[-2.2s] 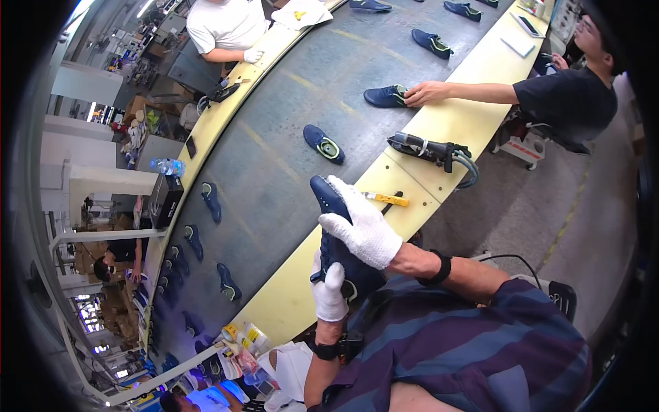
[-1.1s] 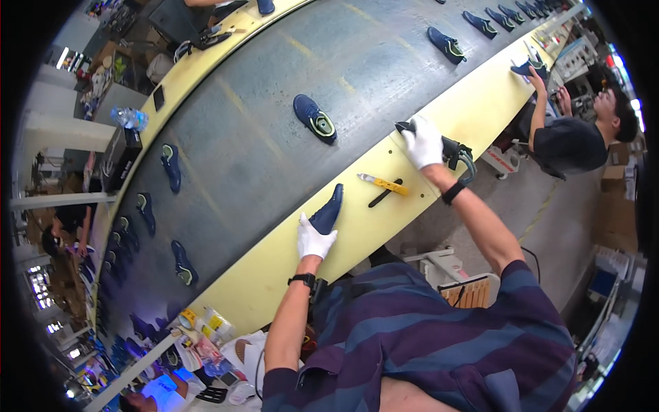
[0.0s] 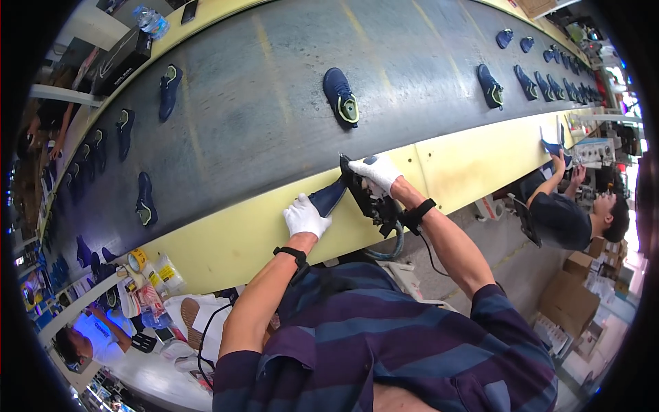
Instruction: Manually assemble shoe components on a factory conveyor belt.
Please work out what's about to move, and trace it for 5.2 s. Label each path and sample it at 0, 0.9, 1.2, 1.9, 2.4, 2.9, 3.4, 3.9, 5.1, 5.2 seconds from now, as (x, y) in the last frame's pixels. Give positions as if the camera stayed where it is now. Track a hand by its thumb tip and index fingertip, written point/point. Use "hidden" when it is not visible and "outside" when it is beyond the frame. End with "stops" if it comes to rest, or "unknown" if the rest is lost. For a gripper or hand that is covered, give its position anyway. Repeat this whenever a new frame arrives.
black steam iron with hose: (369, 196) (372, 187) (368, 199) (373, 196) (378, 192) (381, 184) (381, 180) (374, 196) (387, 182) (388, 183)
left hand: (327, 217)/(300, 200) (325, 223)/(296, 215) (325, 225)/(298, 217) (328, 225)/(300, 216) stops
right hand: (348, 165)/(358, 179) (344, 154)/(364, 166) (337, 179)/(353, 188) (343, 183)/(361, 184) (351, 165)/(368, 177) (350, 153)/(370, 163) (348, 149)/(369, 155) (339, 185)/(357, 187) (359, 150)/(378, 162) (359, 151)/(378, 163)

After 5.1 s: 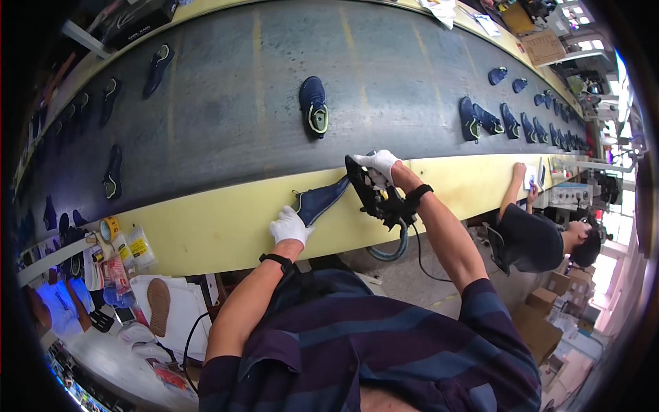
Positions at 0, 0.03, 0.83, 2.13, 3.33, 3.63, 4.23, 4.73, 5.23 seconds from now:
navy sneaker with green lining: (319, 201) (320, 201) (318, 203) (340, 201) (419, 229) (447, 249) (458, 262) (469, 255) (440, 244)
black steam iron with hose: (375, 192) (375, 193) (363, 193) (454, 184) stops
left hand: (312, 229)/(287, 213) (312, 229)/(287, 213) (312, 230)/(287, 214) (339, 209)/(312, 215) (420, 284)/(409, 228) (401, 292)/(389, 239) (413, 309)/(404, 231) (421, 288)/(456, 239) (421, 275)/(408, 243)
right hand: (355, 157)/(370, 172) (355, 159)/(371, 173) (339, 189)/(353, 190) (384, 196)/(386, 192) (464, 248)/(491, 186) (512, 231)/(505, 182) (517, 211)/(505, 202) (518, 214)/(496, 198) (490, 203)/(467, 181)

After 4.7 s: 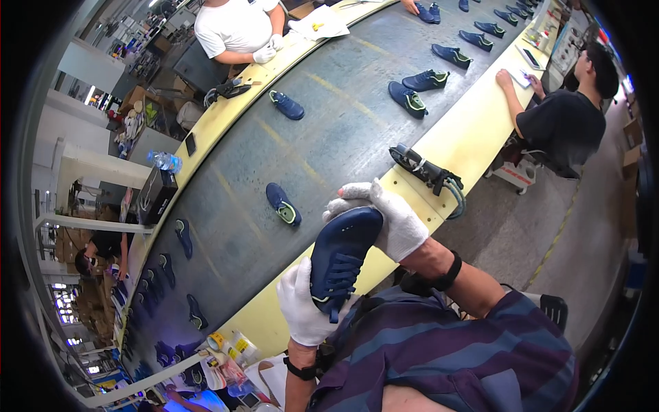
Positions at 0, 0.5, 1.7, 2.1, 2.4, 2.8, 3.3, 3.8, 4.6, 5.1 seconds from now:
navy sneaker with green lining: (343, 257) (341, 257) (325, 241) (336, 246) (344, 247) (345, 234) stops
left hand: (353, 295)/(305, 258) (329, 287)/(335, 266) (344, 285)/(300, 250) (347, 285)/(309, 252) (351, 275)/(325, 251) (349, 262)/(331, 245) (347, 262)/(333, 254) (347, 262)/(336, 257) stops
right hand: (363, 195)/(339, 201) (362, 198)/(339, 196) (341, 261)/(327, 240) (339, 221)/(337, 208) (353, 224)/(359, 214) (344, 258)/(344, 246) (343, 255)/(341, 247) (339, 258)/(337, 254) (336, 257)/(335, 253) (336, 262)/(336, 259)

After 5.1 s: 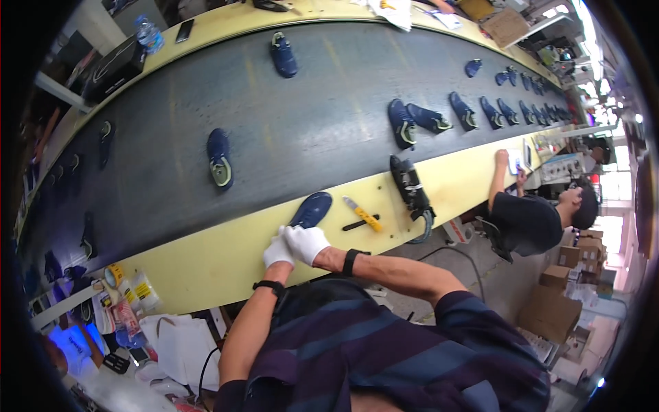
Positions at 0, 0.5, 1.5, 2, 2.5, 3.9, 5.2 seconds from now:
navy sneaker with green lining: (309, 213) (310, 225) (312, 229) (311, 230) (314, 225) (317, 227) (383, 223)
black steam iron with hose: (410, 187) (409, 183) (343, 212) (345, 217) (351, 230) (358, 228) (437, 194)
left hand: (292, 240)/(282, 234) (304, 252)/(286, 226) (309, 250)/(292, 233) (309, 252)/(290, 235) (310, 251)/(291, 234) (310, 257)/(292, 225) (371, 271)/(369, 219)
right hand: (291, 239)/(292, 235) (399, 166)/(409, 157) (306, 211)/(320, 206) (309, 213)/(323, 212) (327, 217)/(341, 221) (342, 212)/(352, 219) (406, 217)/(399, 188)

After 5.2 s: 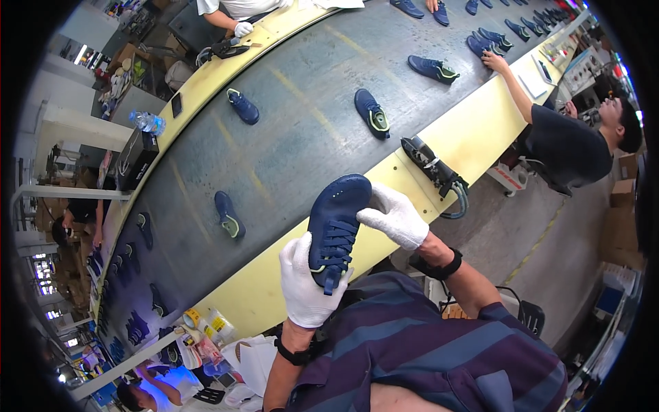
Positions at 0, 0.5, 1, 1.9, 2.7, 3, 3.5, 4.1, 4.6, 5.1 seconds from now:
navy sneaker with green lining: (336, 229) (334, 237) (314, 265) (314, 265) (326, 266) (322, 260) (303, 252) (293, 252) (290, 256) (338, 231)
left hand: (344, 271)/(306, 234) (349, 284)/(315, 240) (276, 293)/(335, 264) (285, 303)/(328, 264) (274, 270)/(337, 260) (280, 257)/(336, 251) (274, 248)/(307, 237) (266, 260)/(288, 248) (278, 262)/(287, 250) (328, 241)/(328, 243)
right hand: (358, 216)/(351, 190) (349, 233)/(353, 193) (344, 250)/(344, 213) (343, 242)/(345, 204) (351, 192)/(335, 196) (351, 198)/(336, 193) (334, 258)/(329, 238) (326, 272)/(318, 254) (333, 256)/(333, 246) (417, 146)/(425, 139)

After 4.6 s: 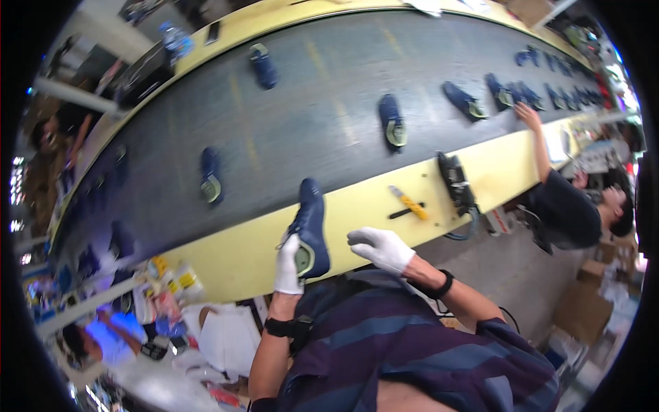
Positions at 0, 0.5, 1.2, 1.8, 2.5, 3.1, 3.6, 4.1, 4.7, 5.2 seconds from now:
navy sneaker with green lining: (310, 230) (348, 216) (354, 208) (360, 213) (361, 212) (363, 212) (362, 212) (358, 212) (357, 213) (355, 219)
black steam iron with hose: (456, 184) (456, 183) (392, 235) (386, 231) (382, 234) (385, 228) (383, 227) (396, 240) (383, 235) (395, 245)
left hand: (297, 233)/(307, 222) (337, 224)/(332, 226) (351, 241)/(343, 233) (348, 236)/(343, 231) (345, 236)/(340, 231) (349, 237)/(345, 231) (349, 238)/(346, 230) (344, 237)/(342, 229) (347, 243)/(343, 237) (342, 247)/(337, 246)
right hand: (360, 243)/(357, 233) (448, 165)/(455, 161) (351, 239)/(365, 232) (362, 234)/(377, 231) (361, 234)/(376, 232) (361, 227)/(378, 226) (357, 227)/(375, 227) (379, 241)/(394, 241) (355, 236)/(374, 236) (373, 246)/(389, 246)

